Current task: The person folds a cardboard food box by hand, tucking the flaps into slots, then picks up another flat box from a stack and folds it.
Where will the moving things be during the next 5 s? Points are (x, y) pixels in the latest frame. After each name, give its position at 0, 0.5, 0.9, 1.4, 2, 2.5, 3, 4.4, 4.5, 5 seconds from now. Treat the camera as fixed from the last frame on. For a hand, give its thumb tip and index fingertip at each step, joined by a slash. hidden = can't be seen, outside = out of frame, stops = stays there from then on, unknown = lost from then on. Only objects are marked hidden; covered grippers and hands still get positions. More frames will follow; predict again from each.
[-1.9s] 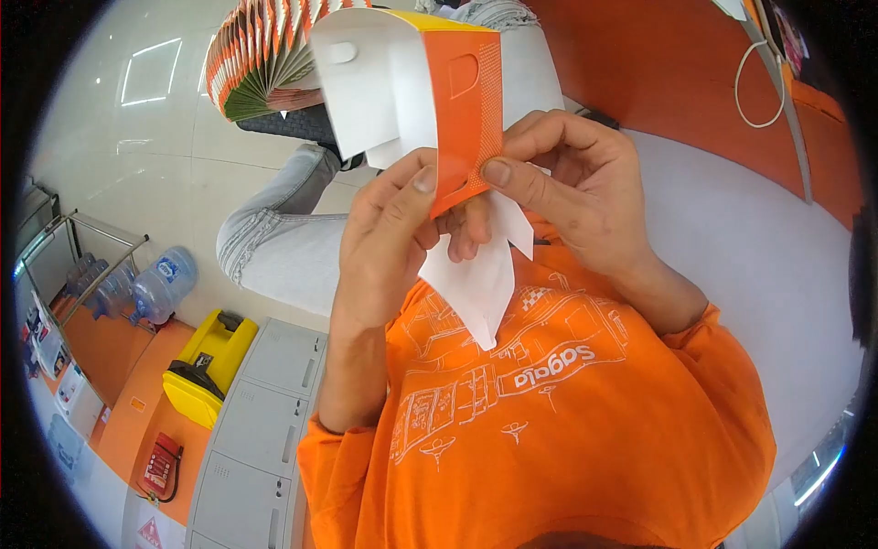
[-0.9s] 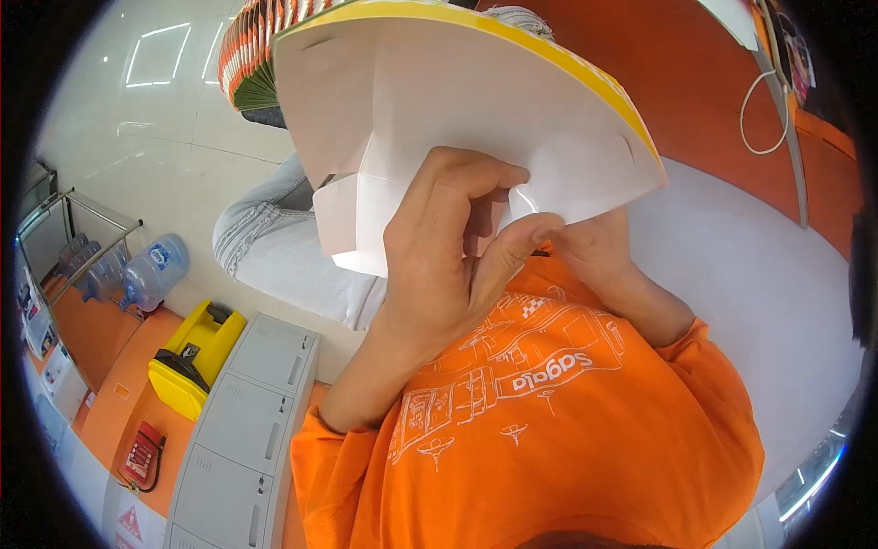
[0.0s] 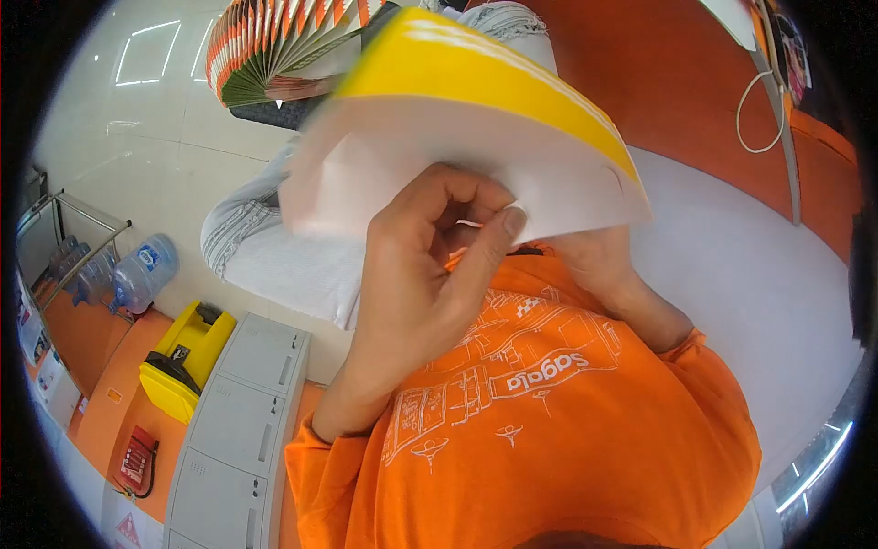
orange, yellow and green cardboard food box with white inside: (460, 144) (520, 144) (500, 135) (503, 137) (521, 132) (521, 111) (545, 127) (519, 196) (518, 195) (525, 197)
left hand: (510, 219)/(498, 206) (554, 180)/(547, 176) (542, 172)/(536, 168) (541, 173)/(536, 168) (549, 195)/(543, 176) (519, 185)/(523, 156) (559, 160)/(544, 156) (549, 201)/(548, 200) (549, 202)/(550, 200) (542, 208)/(540, 210)
right hand: (518, 218)/(519, 159) (569, 176)/(563, 163) (554, 166)/(546, 164) (556, 166)/(550, 164) (562, 167)/(553, 171) (567, 161)/(566, 172) (586, 157)/(589, 156) (558, 200)/(564, 207) (559, 198)/(565, 205) (575, 198)/(589, 200)

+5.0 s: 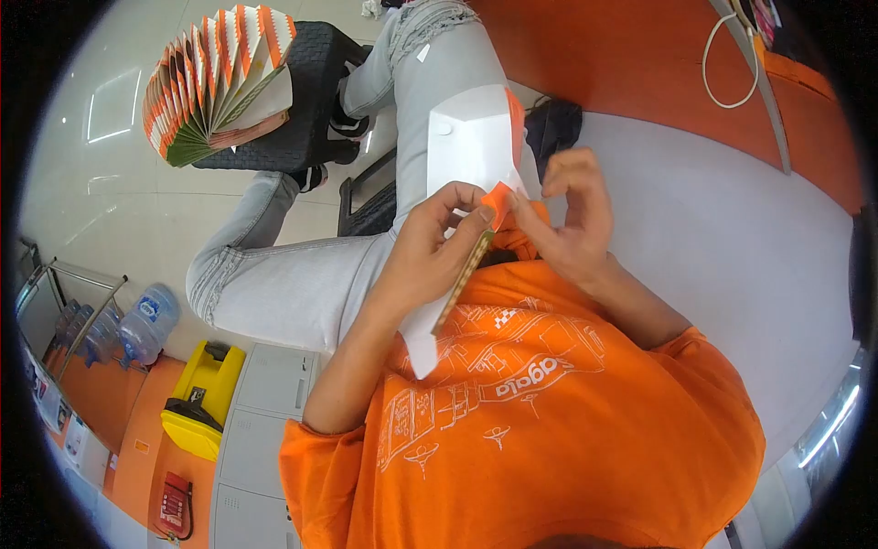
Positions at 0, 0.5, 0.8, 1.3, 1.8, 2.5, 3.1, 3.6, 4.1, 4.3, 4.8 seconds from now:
orange, yellow and green cardboard food box with white inside: (469, 206) (456, 258) (452, 271) (454, 276) (455, 273) (456, 276) (457, 274) (458, 266) (457, 265) (452, 262) (447, 255)
left hand: (489, 214)/(489, 215) (461, 274)/(461, 271) (455, 284)/(457, 279) (454, 286)/(455, 281) (457, 286)/(460, 279) (455, 289)/(460, 283) (455, 280)/(463, 276) (455, 276)/(458, 275) (452, 273)/(456, 273) (450, 269)/(454, 270) (440, 262)/(438, 261)
right hand: (524, 195)/(537, 196) (490, 268)/(497, 252) (477, 285)/(484, 272) (475, 281)/(485, 274) (473, 287)/(487, 274) (470, 290)/(483, 275) (465, 291)/(477, 276) (479, 274)/(478, 264) (469, 277)/(481, 263) (476, 270)/(477, 255) (508, 257)/(501, 247)

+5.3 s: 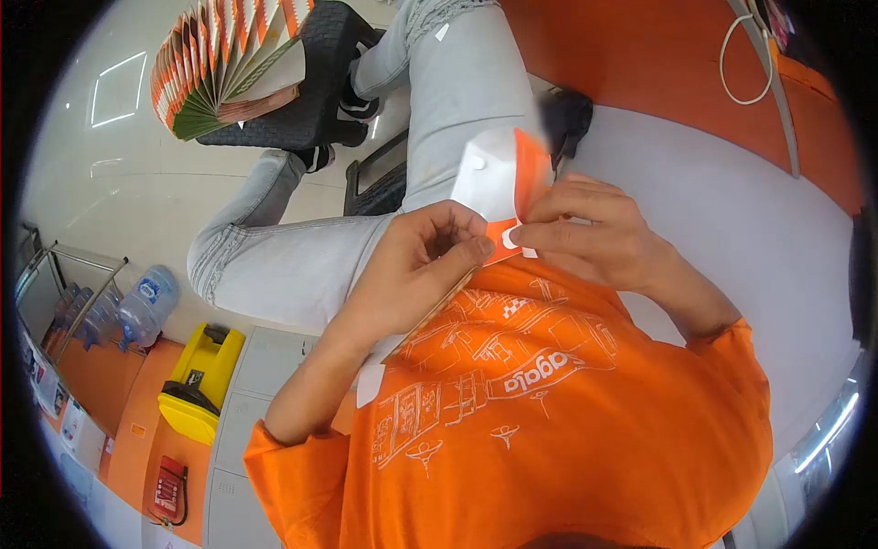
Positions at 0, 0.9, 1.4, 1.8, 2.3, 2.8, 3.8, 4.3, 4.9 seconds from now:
orange, yellow and green cardboard food box with white inside: (483, 233) (473, 216) (470, 212) (472, 208) (468, 212) (470, 214) stops
left hand: (490, 247)/(488, 244) (508, 214)/(507, 215) (500, 208)/(504, 207) (496, 206)/(499, 207) (495, 207)/(498, 199) (501, 214)/(504, 197) (498, 216)/(500, 201) (501, 222)/(505, 214) (489, 242)/(486, 239)
right hand: (537, 247)/(530, 235) (532, 204)/(536, 187) (520, 196)/(532, 178) (518, 190)/(540, 183) (514, 200)/(534, 195) (515, 202)/(538, 199) (515, 204)/(543, 208) (518, 219)/(545, 214) (522, 205)/(530, 193)

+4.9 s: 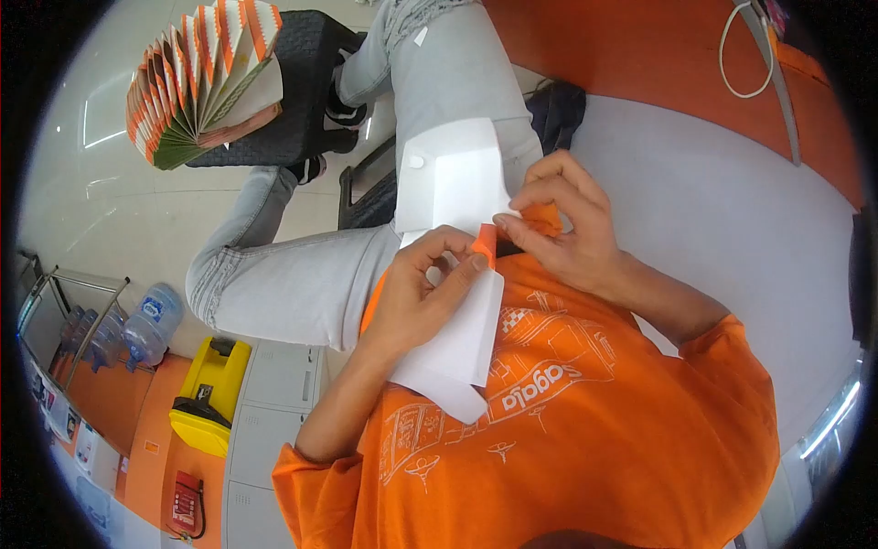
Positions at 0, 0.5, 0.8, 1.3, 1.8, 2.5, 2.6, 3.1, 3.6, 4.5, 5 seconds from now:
orange, yellow and green cardboard food box with white inside: (456, 240) (446, 287) (450, 308) (445, 299) (446, 298) (445, 303) (446, 303) (443, 298) stops
left hand: (482, 262)/(479, 257) (459, 306)/(452, 293) (454, 321)/(450, 313) (445, 312)/(445, 303) (434, 298)/(453, 289) (431, 293)/(457, 291) (434, 297)/(456, 295) (429, 292)/(453, 285) (434, 292)/(452, 286) (429, 296)/(431, 301) (438, 294)/(433, 300)
right hand: (513, 222)/(520, 211) (492, 275)/(476, 261) (498, 306)/(495, 291) (473, 300)/(481, 289) (469, 300)/(478, 288) (473, 300)/(478, 292) (474, 301)/(478, 291) (457, 318)/(468, 291) (454, 314)/(472, 293) (458, 307)/(458, 295) (467, 296)/(465, 291)

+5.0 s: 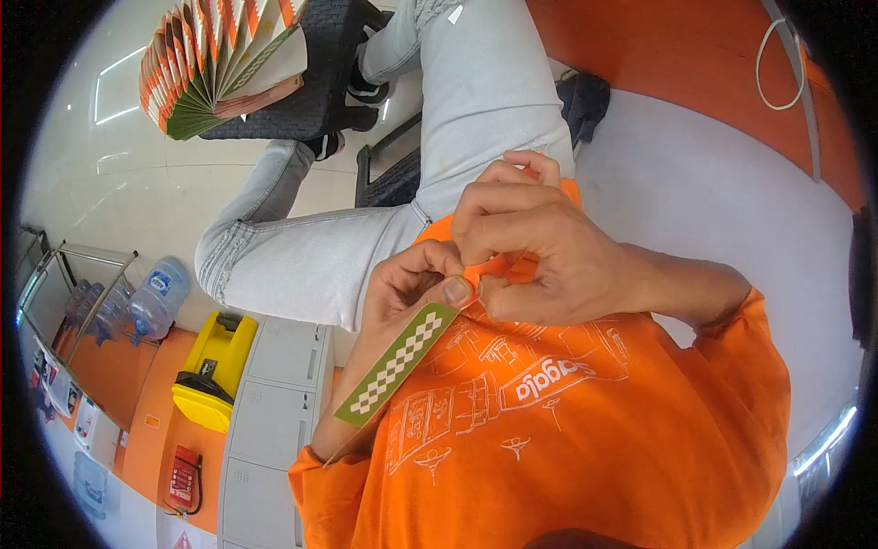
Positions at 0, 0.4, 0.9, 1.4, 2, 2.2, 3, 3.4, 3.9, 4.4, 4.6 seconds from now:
orange, yellow and green cardboard food box with white inside: (475, 279) (468, 276) (471, 279) (456, 280) (451, 278) (453, 275) (458, 278) (464, 274) (466, 270) (461, 261) (464, 258)
left hand: (467, 278)/(461, 284) (465, 280)/(460, 280) (458, 266)/(468, 273) (441, 269)/(464, 267) (437, 269)/(442, 275) (447, 268)/(443, 273) (450, 280)/(445, 283) (452, 279)/(450, 280) (455, 273)/(454, 276) (451, 263)/(450, 270) (455, 261)/(453, 267)
right hand: (497, 282)/(496, 277) (483, 291)/(500, 272) (489, 299)/(505, 275) (478, 288)/(488, 278) (477, 284)/(487, 269) (478, 282)/(483, 267) (451, 296)/(476, 274) (460, 290)/(478, 273) (461, 283)/(483, 270) (453, 270)/(477, 260) (454, 267)/(479, 260)

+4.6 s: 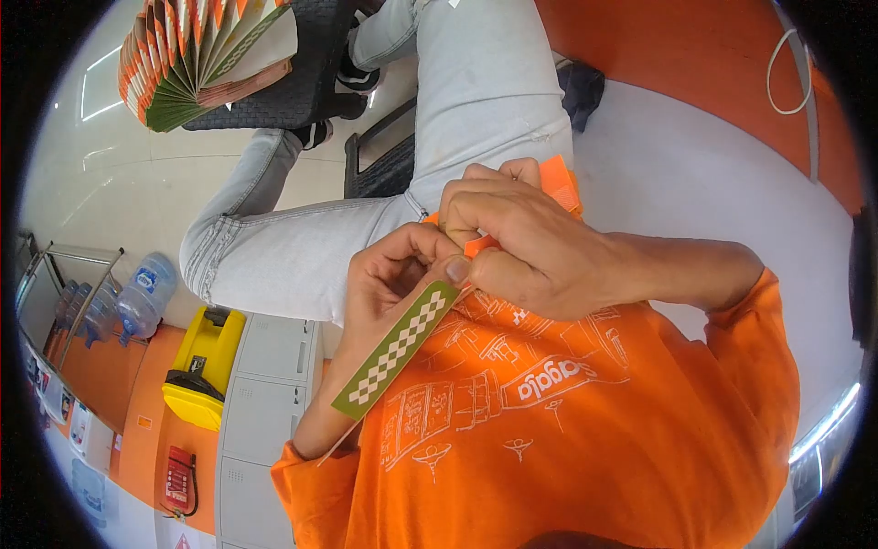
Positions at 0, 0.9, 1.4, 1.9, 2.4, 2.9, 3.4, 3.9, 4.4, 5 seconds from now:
orange, yellow and green cardboard food box with white inside: (472, 255) (481, 263) (480, 267) (475, 262) (475, 258) (483, 254) (472, 262) (471, 266) (478, 268) (490, 275)
left hand: (462, 258)/(459, 265) (471, 257)/(467, 258) (474, 260)/(472, 265) (470, 261)/(460, 264) (465, 260)/(463, 263) (475, 262)/(471, 267) (467, 261)/(465, 261) (467, 269)/(460, 273) (473, 275)/(471, 272) (493, 286)/(483, 288)
right hand: (462, 265)/(487, 257) (491, 260)/(497, 245) (497, 259)/(494, 227) (499, 264)/(494, 217) (495, 265)/(496, 220) (479, 263)/(498, 226) (492, 268)/(490, 239) (498, 274)/(494, 258) (481, 282)/(506, 266) (508, 269)/(513, 239)

